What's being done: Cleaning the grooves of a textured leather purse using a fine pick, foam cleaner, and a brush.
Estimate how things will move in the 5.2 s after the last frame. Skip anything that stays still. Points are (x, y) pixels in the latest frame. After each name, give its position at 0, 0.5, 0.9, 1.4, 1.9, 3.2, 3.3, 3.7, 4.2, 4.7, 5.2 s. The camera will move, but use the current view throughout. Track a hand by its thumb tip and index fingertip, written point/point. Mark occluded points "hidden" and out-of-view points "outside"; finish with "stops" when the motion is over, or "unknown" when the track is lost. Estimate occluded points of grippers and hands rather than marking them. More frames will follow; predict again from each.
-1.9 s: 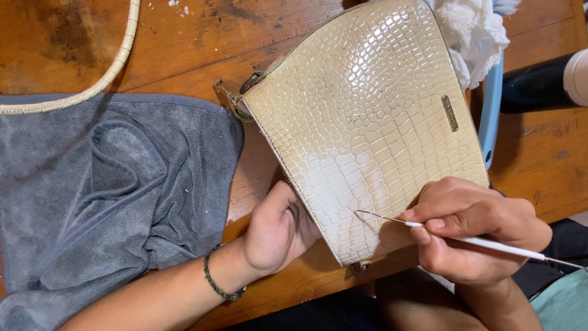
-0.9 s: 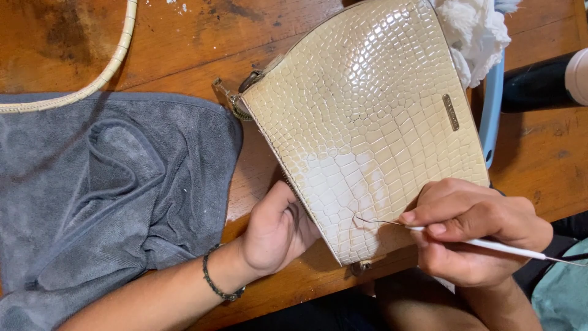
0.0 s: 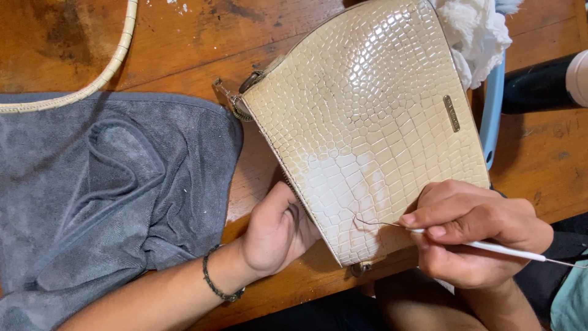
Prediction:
cream crocodile-textured leather purse: (368, 133) (368, 134) (368, 133) (368, 133) (368, 133) (367, 133) (367, 133) (368, 133) (367, 132) (368, 131) (325, 123)
white-handled metal pick: (478, 245) (478, 244) (479, 244) (479, 243) (478, 243) (478, 242) (478, 243) (478, 242) (456, 270) (476, 264) outside
left hand: (309, 187)/(348, 181) (309, 186)/(348, 181) (310, 186)/(349, 184) (309, 187)/(348, 184) (309, 187)/(346, 184) (309, 185)/(347, 182) (309, 185)/(349, 184) (309, 186)/(347, 187) (363, 233)/(358, 205) (350, 194)/(357, 183) (308, 211)/(298, 175)
right hand: (408, 234)/(435, 240) (409, 244)/(436, 238) (409, 240)/(436, 237) (409, 244)/(435, 238) (409, 244)/(435, 238) (409, 247)/(435, 236) (408, 244)/(435, 236) (409, 239)/(434, 235) (405, 246)/(428, 251) (463, 271)/(439, 230) outside

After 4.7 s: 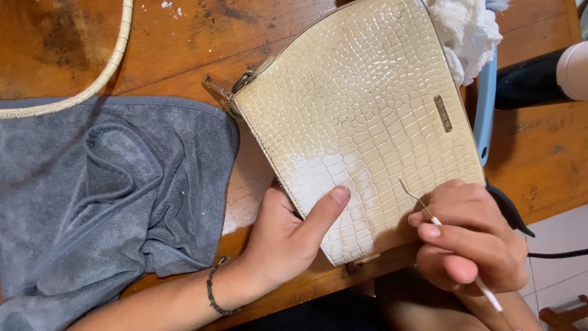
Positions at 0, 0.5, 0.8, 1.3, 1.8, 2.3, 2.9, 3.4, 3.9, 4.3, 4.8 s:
cream crocodile-textured leather purse: (360, 131) (318, 123) (291, 117) (344, 131) (382, 128) (378, 127) (374, 126) (367, 127) (360, 136) (357, 129) (356, 128)
white-handled metal pick: (467, 264) outside (502, 199) (560, 312) (452, 265) (460, 256) (459, 253) (535, 257) (503, 246) (452, 183) (467, 196)
black cleaning brush: (508, 210) (508, 210) (477, 167) (559, 214) (395, 221) (397, 213) (399, 211) (503, 193) (458, 225) (433, 172) (445, 171)
left hand: (343, 194)/(351, 183) (301, 211)/(291, 176) (279, 210)/(262, 155) (329, 220)/(332, 220) (360, 226)/(380, 225) (345, 212)/(364, 211) (343, 212)/(330, 229) (337, 227)/(356, 204) (289, 205)/(312, 207) (262, 171)/(329, 129) (271, 176)/(336, 147)
right hand: (453, 271)/(431, 229) outside (460, 185)/(496, 173) (558, 255)/(544, 248) (391, 223)/(408, 205) (398, 224)/(411, 207) (400, 222)/(416, 203) (483, 217)/(515, 208) (431, 274)/(435, 214) (433, 177)/(400, 172) (450, 196)/(411, 171)

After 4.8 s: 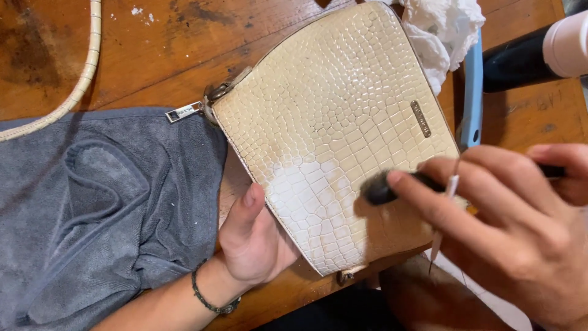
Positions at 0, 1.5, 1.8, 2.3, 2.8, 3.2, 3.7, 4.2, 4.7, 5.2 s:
white-handled metal pick: (446, 207) (528, 185) (530, 178) outside (574, 249) (511, 292) (471, 274) outside outside outside
black cleaning brush: (424, 182) (496, 145) (500, 131) (447, 242) stops
black foam cleaner bottle with white pump: (540, 55) (540, 55) (540, 55) (540, 55) (564, 145) (448, 251) (421, 236) (573, 165) (587, 105) outside
left hand: (253, 188)/(322, 159) (241, 185)/(292, 140) (222, 165)/(311, 133) (273, 182)/(323, 170) (268, 182)/(319, 167) (268, 181)/(316, 163) (266, 180)/(316, 167) (265, 180)/(314, 164) (271, 182)/(317, 166) (269, 178)/(317, 160)
right hand: (430, 207)/(392, 182) (492, 149)/(508, 135) (493, 146)/(515, 124) (524, 73)/outside outside/(587, 92) (437, 293)/(503, 282) (395, 272)/(449, 252) outside (577, 106)/outside outside

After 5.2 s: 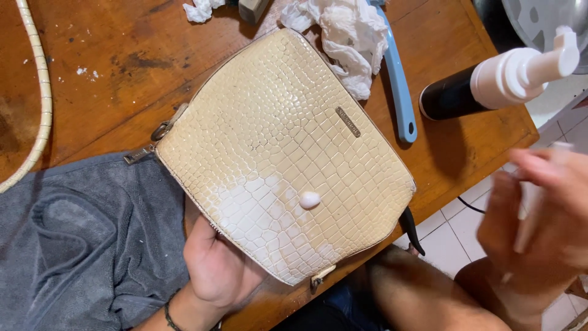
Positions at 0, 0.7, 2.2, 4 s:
white-handled metal pick: (535, 204) (408, 119) stops
black cleaning brush: (410, 229) hidden (346, 212) (352, 181)
left hand: (222, 205)/(266, 178) (222, 204)/(268, 177) (193, 194)/(242, 168) unknown
right hand: (511, 170)/(525, 158) (400, 225)/(411, 204) (396, 221)/(357, 197) (353, 212)/(318, 189)

